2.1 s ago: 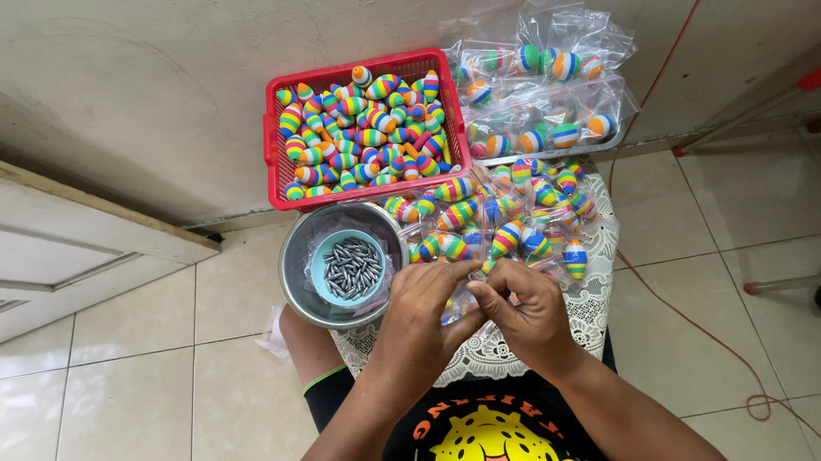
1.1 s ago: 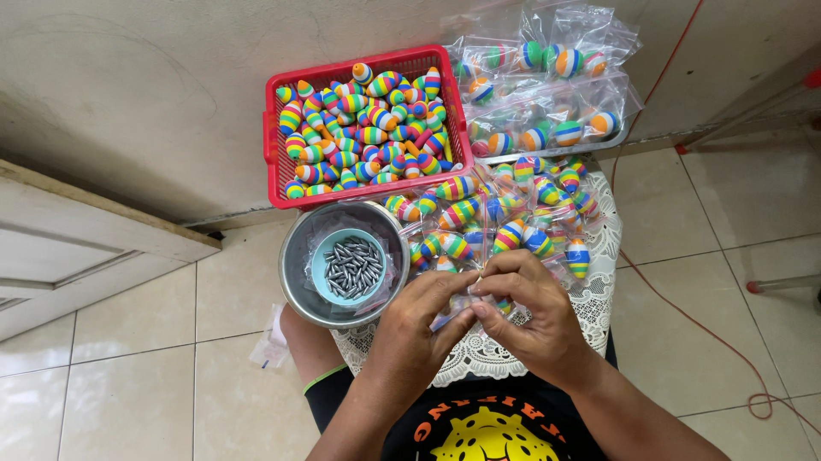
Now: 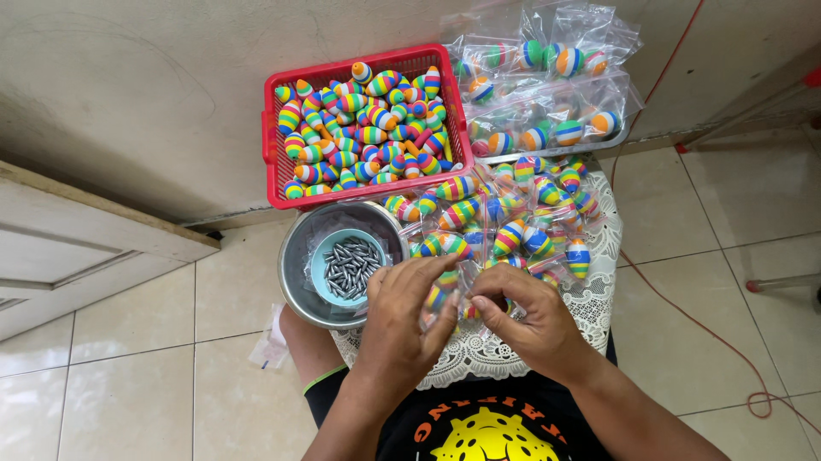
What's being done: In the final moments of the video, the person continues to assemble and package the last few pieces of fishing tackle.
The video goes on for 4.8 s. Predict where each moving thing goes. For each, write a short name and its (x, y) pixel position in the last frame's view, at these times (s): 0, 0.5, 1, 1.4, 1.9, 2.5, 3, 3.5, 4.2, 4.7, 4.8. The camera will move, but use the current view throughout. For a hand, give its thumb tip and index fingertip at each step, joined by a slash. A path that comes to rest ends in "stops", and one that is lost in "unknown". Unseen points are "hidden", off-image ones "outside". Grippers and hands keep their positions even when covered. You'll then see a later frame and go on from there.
small clear zip bag: (452, 295) (461, 301) (455, 301) (446, 295) (409, 310) (342, 289) (332, 286) (354, 288) (377, 258) (437, 253) (440, 255)
rainbow striped fishing float: (378, 117) (378, 117) (378, 117) (378, 117) (378, 117) (378, 117) (378, 117) (379, 115) (396, 99) (464, 215) (465, 230)
left hand: (457, 298)/(460, 257) (472, 309)/(467, 268) (464, 307)/(462, 265) (462, 297)/(450, 269) (436, 319)/(416, 280) (364, 292)/(342, 264) (348, 293)/(328, 262) (382, 295)/(352, 264) (411, 261)/(375, 226) (464, 259)/(434, 217) (467, 258)/(440, 218)
right hand: (475, 301)/(471, 304) (464, 308)/(460, 286) (456, 317)/(454, 283) (454, 327)/(455, 304) (471, 328)/(465, 285) (552, 258)/(548, 226) (553, 193)/(545, 172) (382, 118)/(381, 99) (397, 110)/(394, 82) (472, 230)/(488, 200) (473, 246)/(485, 215)

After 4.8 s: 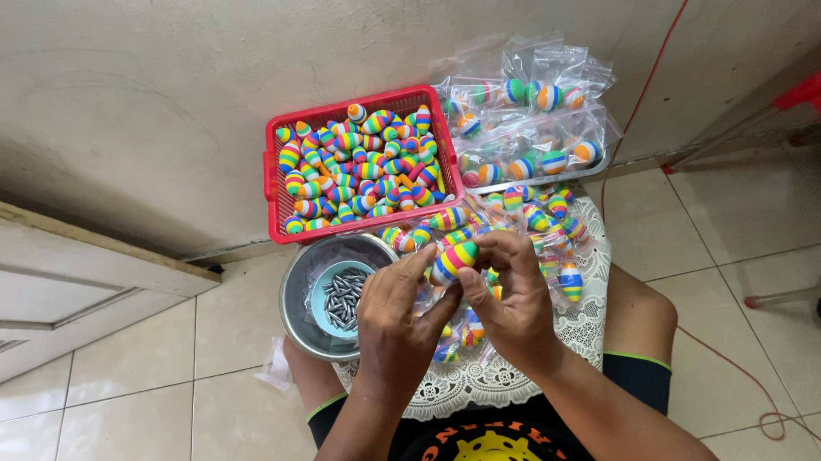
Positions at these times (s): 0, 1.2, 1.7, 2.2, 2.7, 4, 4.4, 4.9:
small clear zip bag: (434, 284) (459, 280) (457, 284) (473, 299) (471, 306) (470, 308) (477, 311) (475, 317)
rainbow striped fishing float: (455, 260) (450, 279) (446, 285) (476, 308) (469, 313) (468, 316) (477, 320) (475, 330)
left hand: (460, 286)/(432, 249) (473, 298)/(448, 242) (473, 300)/(434, 236) (484, 297)/(477, 302) (461, 294)/(467, 300) (455, 286)/(465, 294) (472, 302)/(472, 303) (474, 311)/(473, 315)
right hand: (464, 274)/(474, 245) (489, 290)/(482, 297) (489, 298)/(488, 299) (496, 305)/(495, 282) (485, 304)/(481, 302) (496, 307)/(490, 306) (485, 309)/(482, 308) (480, 315)/(480, 315)

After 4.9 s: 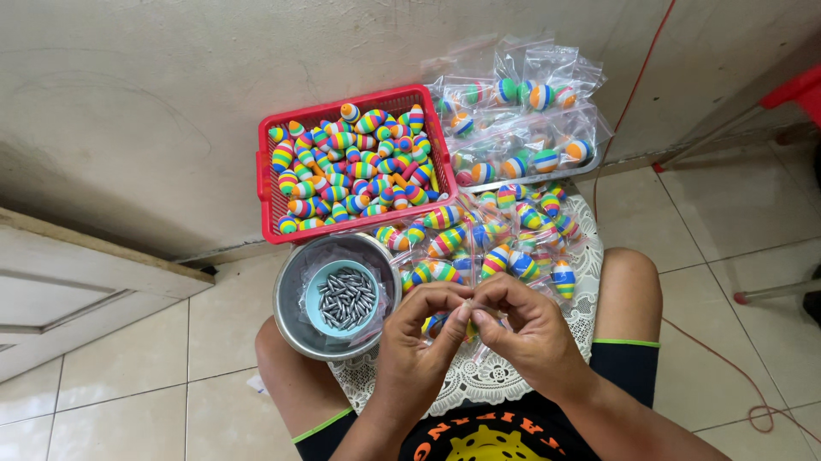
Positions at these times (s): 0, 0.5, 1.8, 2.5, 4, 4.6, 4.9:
small clear zip bag: (468, 316) (468, 321) (465, 373) (585, 260) (564, 274) (538, 265) (540, 272)
rainbow striped fishing float: (468, 329) (468, 334) (453, 377) (581, 261) (564, 275) (537, 266) (539, 273)
left hand: (467, 310)/(466, 314) (468, 314)/(466, 320) (475, 375)/(471, 361) (464, 376)/(462, 363) (519, 406)/(516, 380) (516, 403)/(515, 378) (508, 416)/(507, 412)
right hand: (473, 314)/(473, 314) (474, 321)/(474, 326) (474, 380)/(479, 383) (607, 260)/(607, 256) (576, 280)/(589, 244) (549, 259)/(560, 223) (583, 252)/(586, 222)

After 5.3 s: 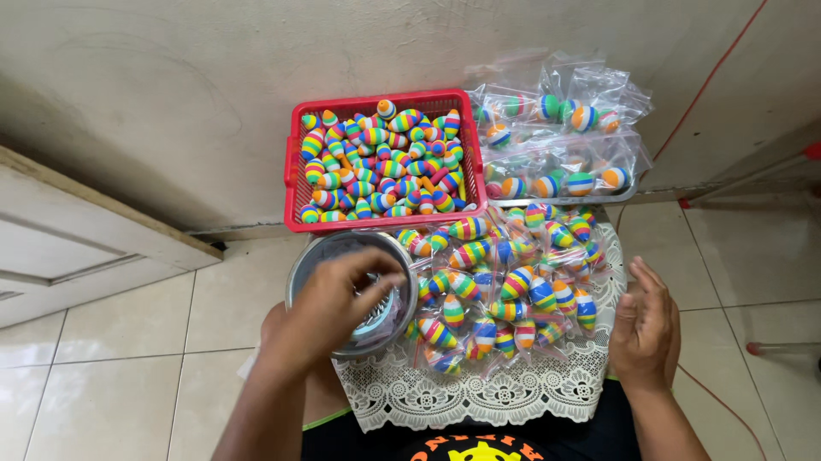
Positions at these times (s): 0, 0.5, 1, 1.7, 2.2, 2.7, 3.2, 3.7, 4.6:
small clear zip bag: hidden hidden hidden (311, 248) (368, 277) (445, 317) (441, 288) (438, 294) (472, 322)
left hand: (402, 280)/(402, 280) (324, 251)/(319, 249) (336, 254)/(307, 242) (323, 246)/(313, 243) (359, 271)/(350, 268) (440, 319)/(437, 318) (399, 287)/(399, 285) (404, 299)/(406, 303) (486, 348)/(481, 297)
right hand: (625, 300)/(632, 268) (634, 310)/(636, 280) (648, 308)/(650, 283) (646, 305)/(643, 290) (636, 298)/(625, 272) (460, 301)/(453, 303) (471, 307)/(464, 293) (472, 296)/(469, 291) (511, 302)/(497, 329)

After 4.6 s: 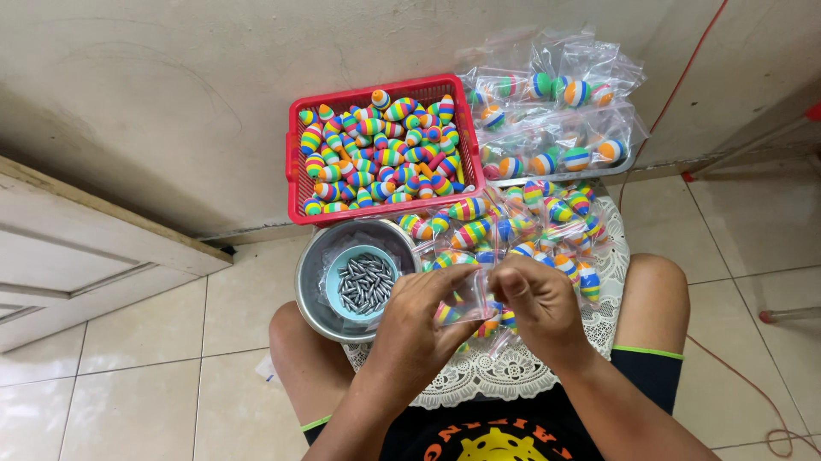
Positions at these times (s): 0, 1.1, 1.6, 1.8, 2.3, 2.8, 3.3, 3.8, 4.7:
small clear zip bag: (470, 297) (467, 311) (466, 316) (461, 311) (455, 312) (440, 318) (444, 317) (446, 322) (467, 260)
rainbow striped float with orange tip: (380, 99) (380, 99) (380, 99) (380, 99) (380, 99) (380, 99) (380, 99) (383, 98) (516, 243)
left hand: (486, 321)/(477, 272) (486, 313)/(474, 273) (494, 320)/(477, 275) (484, 316)/(467, 270) (476, 318)/(461, 280) (466, 322)/(447, 286) (472, 326)/(450, 284) (479, 333)/(454, 293) (497, 277)/(469, 228)
right hand: (505, 273)/(495, 303) (475, 325)/(467, 308) (475, 319)/(468, 295) (472, 322)/(467, 300) (466, 332)/(471, 325) (464, 252)/(458, 225) (382, 116)/(381, 92) (384, 101)/(389, 94) (543, 262)/(533, 229)

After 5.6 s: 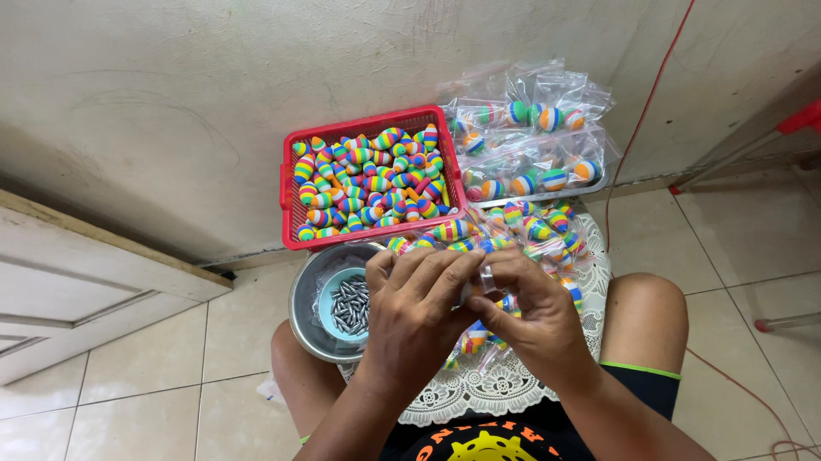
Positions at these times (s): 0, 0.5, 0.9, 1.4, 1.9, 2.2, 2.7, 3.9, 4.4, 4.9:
small clear zip bag: (477, 279) (446, 285) (454, 296) (463, 296) (465, 301) (462, 302) (459, 300) (460, 313) (457, 312) (441, 316)
rainbow striped float with orange tip: (467, 289) (433, 286) (443, 303) (455, 307) (458, 313) (452, 315) (452, 311) (447, 323) (454, 321) (438, 320)
left hand: (493, 291)/(480, 257) (464, 297)/(448, 277) (459, 316)/(446, 257) (458, 292)/(463, 297) (458, 294)/(457, 302) (451, 296)/(450, 301) (446, 290)/(449, 294) (462, 309)/(459, 314) (449, 302)/(448, 307) (429, 303)/(429, 308)
right hand: (473, 302)/(476, 290) (477, 297)/(472, 299) (482, 302)/(477, 298) (480, 314)/(478, 308) (476, 315)/(481, 313) (476, 316)/(487, 279) (474, 307)/(472, 309) (467, 310)/(465, 311) (464, 315)/(465, 321) (454, 329)/(455, 335)

